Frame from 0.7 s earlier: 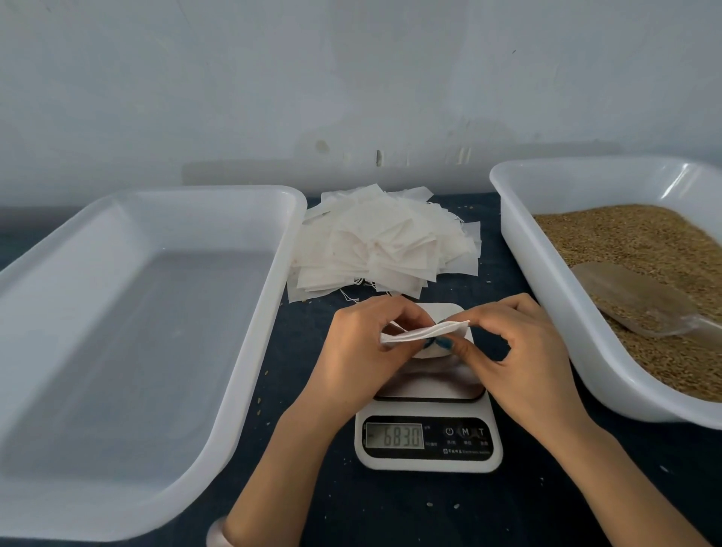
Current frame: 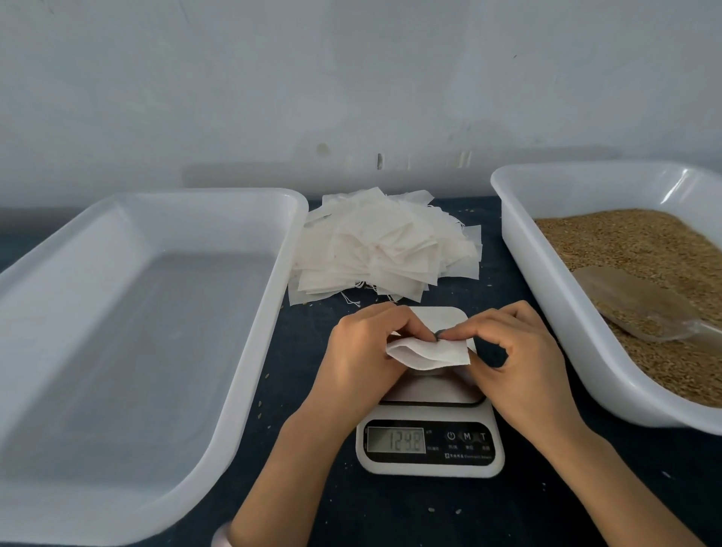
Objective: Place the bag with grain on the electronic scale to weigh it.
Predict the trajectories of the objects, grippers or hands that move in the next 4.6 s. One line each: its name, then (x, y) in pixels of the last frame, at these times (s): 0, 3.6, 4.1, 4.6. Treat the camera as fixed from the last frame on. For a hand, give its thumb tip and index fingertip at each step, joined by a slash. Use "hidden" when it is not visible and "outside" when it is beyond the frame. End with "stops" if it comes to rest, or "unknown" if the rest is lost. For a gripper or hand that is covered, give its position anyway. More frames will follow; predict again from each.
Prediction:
white drawstring bag: (430, 354) (644, 306) (567, 261) (251, 358)
left hand: (414, 348)/(428, 340) (712, 258)/(673, 259) (557, 194)/(555, 212) (239, 342)/(219, 316)

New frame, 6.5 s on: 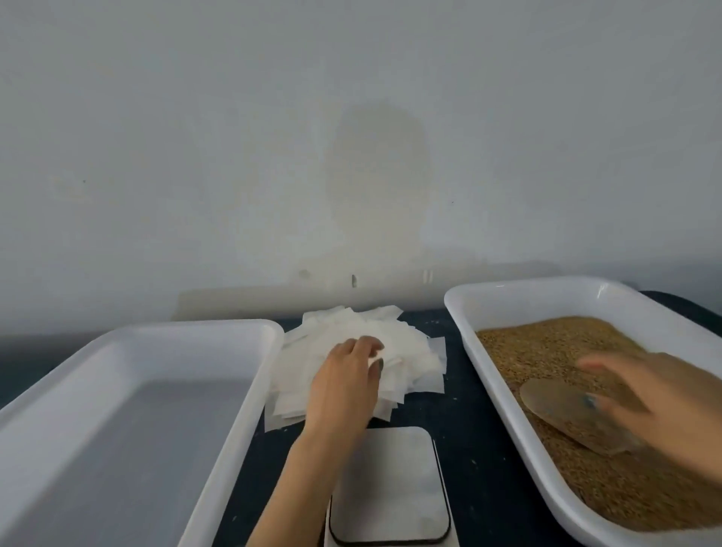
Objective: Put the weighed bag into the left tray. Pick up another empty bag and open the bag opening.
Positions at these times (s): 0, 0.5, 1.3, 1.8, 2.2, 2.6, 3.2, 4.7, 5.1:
white drawstring bag: hidden hidden (394, 380) (371, 401) (382, 385) (382, 405) (384, 405) hidden hidden
left hand: (375, 354)/(379, 341) (342, 344)/(346, 354) (384, 378)/(390, 370) (359, 372)/(344, 358) (407, 417)/(380, 336) (417, 437)/(403, 373) (417, 429)/(396, 374) unknown
right hand: (582, 401)/(573, 364) (571, 411)/(558, 370) (402, 353)/(387, 382) (393, 393)/(389, 378) (394, 393)/(405, 393) (385, 395)/(372, 398) (389, 403)/(412, 406) unknown

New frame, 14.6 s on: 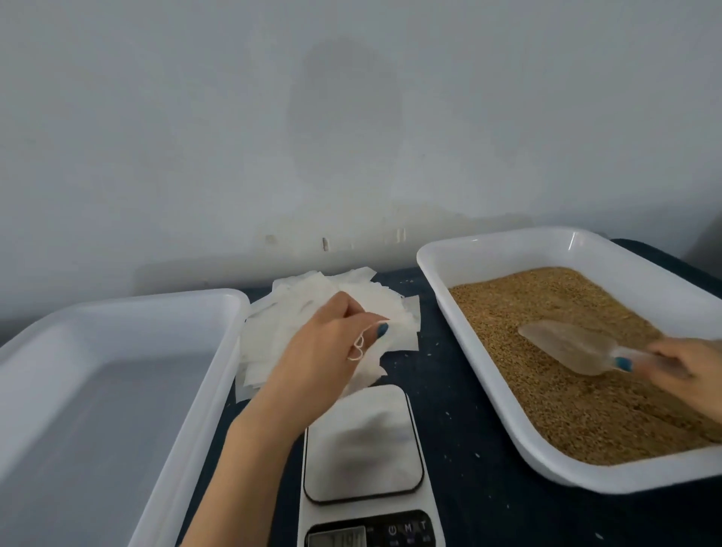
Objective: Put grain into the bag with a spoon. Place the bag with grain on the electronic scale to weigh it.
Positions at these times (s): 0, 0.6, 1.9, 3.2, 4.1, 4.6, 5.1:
white drawstring bag: hidden (364, 419) (364, 435) (364, 435) (365, 436) (365, 435) (361, 428)

